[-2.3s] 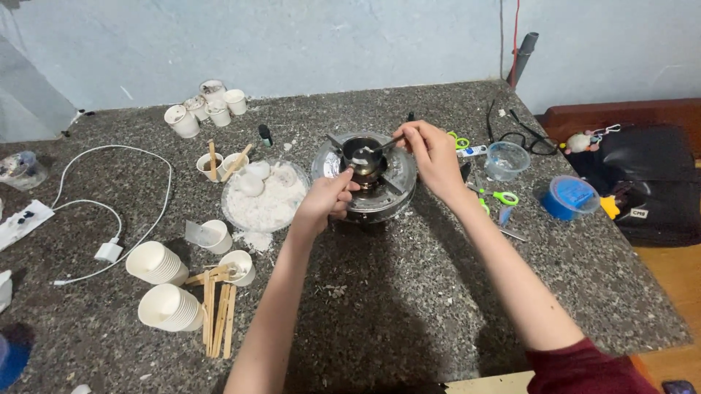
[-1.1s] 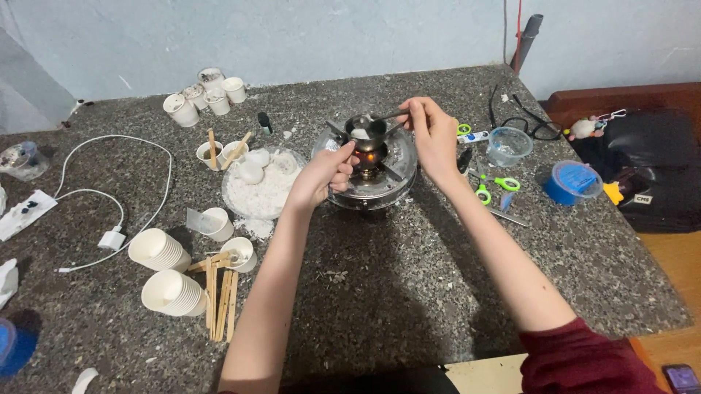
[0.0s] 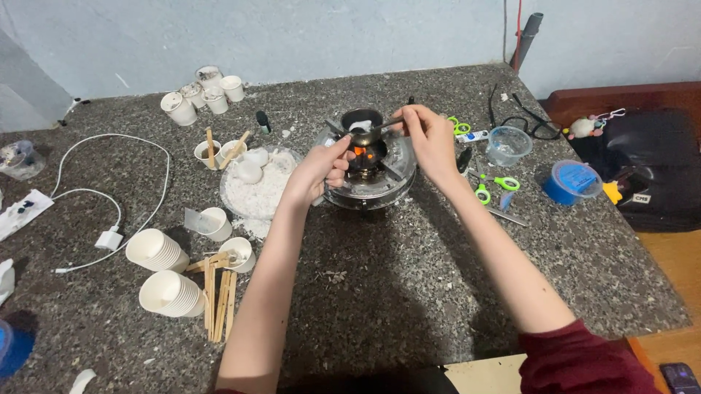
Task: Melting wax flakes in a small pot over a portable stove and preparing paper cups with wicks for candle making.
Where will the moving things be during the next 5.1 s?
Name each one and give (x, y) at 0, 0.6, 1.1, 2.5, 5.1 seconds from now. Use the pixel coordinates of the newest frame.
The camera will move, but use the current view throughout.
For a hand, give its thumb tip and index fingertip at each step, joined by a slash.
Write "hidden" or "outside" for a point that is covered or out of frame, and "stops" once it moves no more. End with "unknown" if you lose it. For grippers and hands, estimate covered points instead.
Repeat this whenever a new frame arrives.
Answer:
small metal pot: (361, 126) (362, 127) (362, 130) (350, 130) (347, 130)
black-framed eyeglasses: (526, 121) (526, 121) (526, 121) (550, 138) hidden
left hand: (349, 134)/(354, 156) (349, 135)/(354, 157) (352, 131)/(357, 155) (340, 143)/(345, 164) (333, 144)/(335, 168)
right hand: (408, 109)/(394, 115) (413, 102)/(399, 109) (412, 107)/(397, 116) (569, 146)/(574, 138) unknown

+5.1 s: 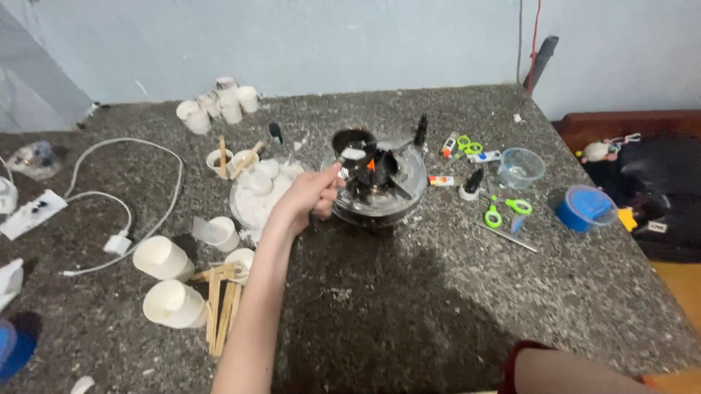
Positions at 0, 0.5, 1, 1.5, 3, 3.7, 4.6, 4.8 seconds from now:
small metal pot: (354, 149) (358, 143) (358, 151) (366, 159) (373, 159) stops
metal spoon: (387, 142) (392, 139) (393, 143) (392, 148) (395, 156) (395, 150) (399, 146) (395, 144)
left hand: (339, 162)/(340, 186) (341, 158)/(343, 181) (342, 164)/(341, 189) (351, 170)/(355, 193) (361, 171)/(367, 193) stops

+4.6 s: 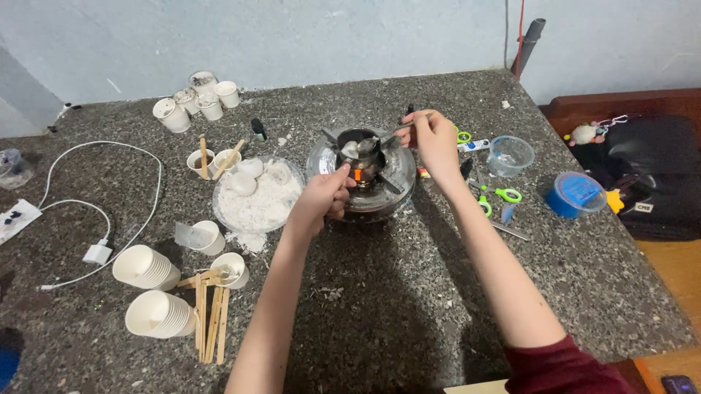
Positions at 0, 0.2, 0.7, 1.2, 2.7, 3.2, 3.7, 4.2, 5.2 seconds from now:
right hand: (418, 115)/(404, 122) (406, 117)/(393, 124) (408, 115)/(394, 125) (398, 129)/(387, 139) (398, 124)/(384, 134) (398, 125)/(388, 131) (411, 125)/(394, 130) (402, 133)/(387, 140) (417, 126)/(400, 131)

